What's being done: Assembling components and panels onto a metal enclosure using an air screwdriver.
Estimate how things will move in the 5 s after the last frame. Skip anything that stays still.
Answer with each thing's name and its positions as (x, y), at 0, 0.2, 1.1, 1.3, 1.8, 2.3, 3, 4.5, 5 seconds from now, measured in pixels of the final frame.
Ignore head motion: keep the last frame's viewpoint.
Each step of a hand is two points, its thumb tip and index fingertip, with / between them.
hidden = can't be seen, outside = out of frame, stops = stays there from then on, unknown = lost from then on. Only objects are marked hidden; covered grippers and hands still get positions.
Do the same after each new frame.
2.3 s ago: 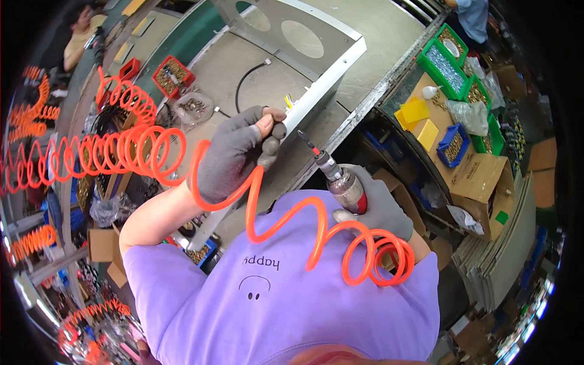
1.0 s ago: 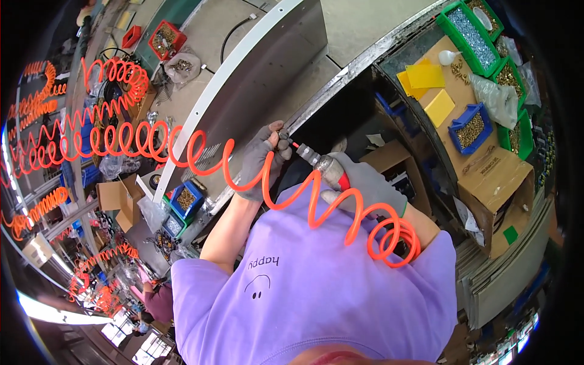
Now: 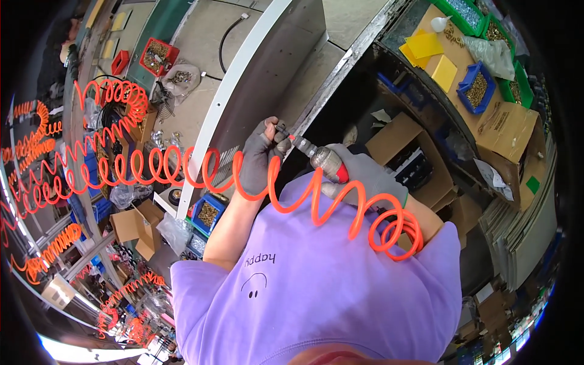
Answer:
red and silver air screwdriver: (327, 161) (323, 163) (318, 170) (305, 173) (268, 167) (267, 164) (283, 171) (285, 179) (298, 180)
long yellow insulating sheet: hidden hidden hidden hidden hidden hidden (273, 89) (261, 103) (254, 103)
small brass screw: (276, 127) (274, 130) (259, 129) (243, 139) (213, 140) (217, 135) hidden hidden hidden
left hand: (268, 123)/(278, 117) (263, 125)/(277, 122) (227, 134)/(252, 130) (152, 198)/(169, 180) (137, 149)/(138, 143) (158, 141)/(164, 140) (231, 108)/(244, 107) (253, 95)/(269, 104) (239, 110)/(254, 119)
right hand: (325, 187)/(328, 154) (322, 189)/(327, 157) (316, 198)/(315, 161) (306, 200)/(304, 162) (275, 193)/(274, 159) (266, 191)/(271, 156) (274, 202)/(280, 161) (264, 199)/(290, 163) (283, 205)/(297, 164)

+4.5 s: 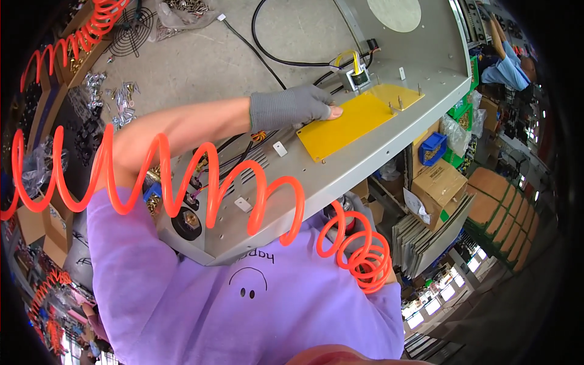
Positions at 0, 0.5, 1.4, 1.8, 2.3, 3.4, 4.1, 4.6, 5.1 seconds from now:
red and silver air screwdriver: (341, 210) (342, 209) (343, 209) (343, 209) (341, 211) (343, 210) (346, 207) (354, 203) (355, 202)
long yellow insulating sheet: (345, 126) (344, 125) (349, 123) (354, 105) (360, 103) (346, 135) (346, 126) (349, 130) (355, 132)
left hand: (344, 113)/(334, 121) (319, 119)/(312, 130) (306, 163)/(327, 141) (298, 128)/(322, 113) (326, 110)/(348, 92) (343, 110)/(334, 113) (353, 102)/(338, 106) (358, 107)/(339, 106) (342, 132)/(338, 121)
right hand: (319, 228)/(336, 190) (321, 229)/(338, 191) (322, 227)/(340, 190) (321, 228)/(336, 191) (322, 229)/(336, 194) (320, 230)/(335, 194) (329, 223)/(342, 190) (341, 221)/(353, 180) (342, 222)/(355, 178)

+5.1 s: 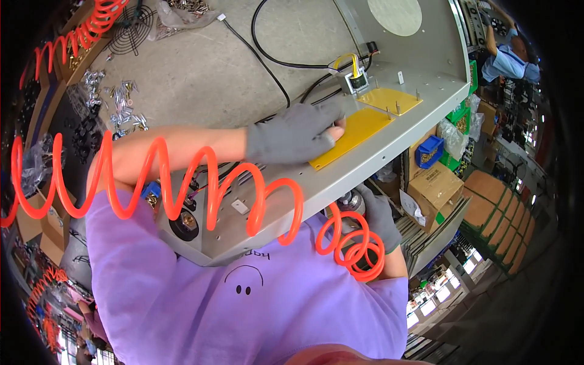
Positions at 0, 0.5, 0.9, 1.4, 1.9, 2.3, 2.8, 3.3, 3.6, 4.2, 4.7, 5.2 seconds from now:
red and silver air screwdriver: (349, 204) (347, 203) (346, 203) (345, 205) (345, 204) (345, 205) (344, 207) (344, 207) (344, 207) (354, 202) (351, 202) (360, 197)
long yellow insulating sheet: (351, 136) (353, 111) (353, 111) (346, 119) (342, 138) (342, 135) (342, 128) stops
left hand: (338, 135)/(335, 125) (291, 151)/(336, 152) (329, 95)/(336, 90) (346, 120)/(338, 119) (316, 141)/(318, 144) (314, 139)/(300, 145) (311, 130)/(320, 135) (313, 130)/(320, 134) (313, 133)/(313, 141) (313, 137)/(312, 144) (316, 142)/(309, 140) (316, 133)/(312, 135)
right hand: (337, 224)/(350, 180) (334, 225)/(347, 182) (334, 223)/(345, 183) (333, 224)/(344, 183) (332, 225)/(343, 185) (330, 224)/(341, 187) (329, 226)/(341, 186) (328, 226)/(341, 186) (329, 225)/(342, 186) (341, 221)/(355, 180) (337, 220)/(352, 180) (350, 213)/(364, 172)

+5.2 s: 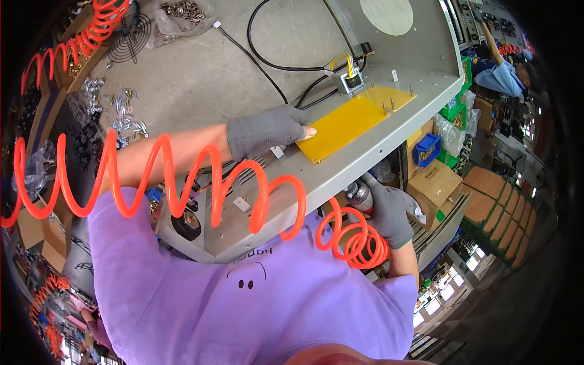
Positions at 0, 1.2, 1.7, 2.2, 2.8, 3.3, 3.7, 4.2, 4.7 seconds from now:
red and silver air screwdriver: (360, 196) (356, 192) (354, 193) (341, 196) (337, 195) (336, 195) (341, 196) stops
left hand: (314, 134)/(310, 137) (316, 127)/(314, 134) (311, 130)/(304, 126) (308, 128)/(309, 120) (287, 114)/(302, 105) (268, 89)/(278, 93) (185, 11)/(189, 18) (198, 18)/(195, 16) (203, 17)/(198, 14)
right hand: (350, 213)/(363, 171) (346, 210)/(359, 169) (342, 212)/(355, 170) (329, 220)/(339, 175) stops

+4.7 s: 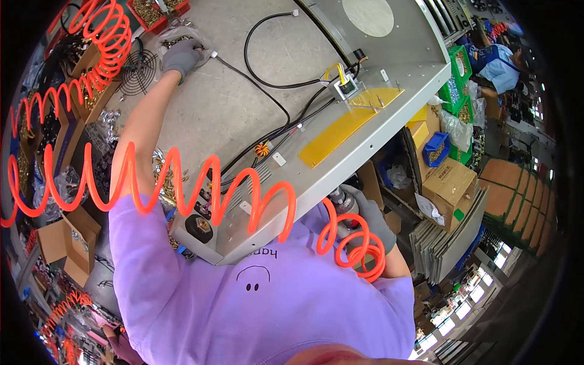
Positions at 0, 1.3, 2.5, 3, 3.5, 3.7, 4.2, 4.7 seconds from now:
left hand: (201, 48)/(196, 46) (306, 146)/(307, 152) (307, 149)/(302, 157) (297, 150)/(298, 147) (299, 148)/(296, 151) (300, 148)/(296, 151) (304, 148)/(296, 146) (308, 143)/(296, 145)

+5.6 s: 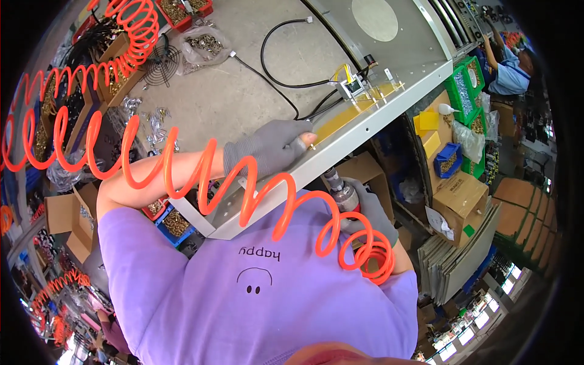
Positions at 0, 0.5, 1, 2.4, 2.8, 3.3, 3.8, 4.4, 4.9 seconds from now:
red and silver air screwdriver: (344, 196) (345, 195) (341, 193) (372, 197) (374, 193) (375, 189) (363, 159) (360, 148) (375, 148)
small brass screw: hidden hidden hidden (348, 157) (349, 152) (350, 149) (344, 115) hidden hidden
left hand: (313, 138)/(302, 142) (306, 142)/(303, 141) (300, 137)/(297, 138) (348, 151)/(347, 146) (346, 145)/(348, 146) (346, 142)/(348, 144) (334, 112)/(340, 111) (326, 103)/(330, 100) (278, 39)/(257, 36)
right hand: (335, 221)/(340, 182) (335, 221)/(340, 182) (334, 221)/(337, 180) (370, 218)/(368, 189) (374, 211)/(370, 183) (377, 209)/(370, 183) (367, 178)/(355, 159) (362, 167)/(351, 148) (380, 159)/(364, 151)

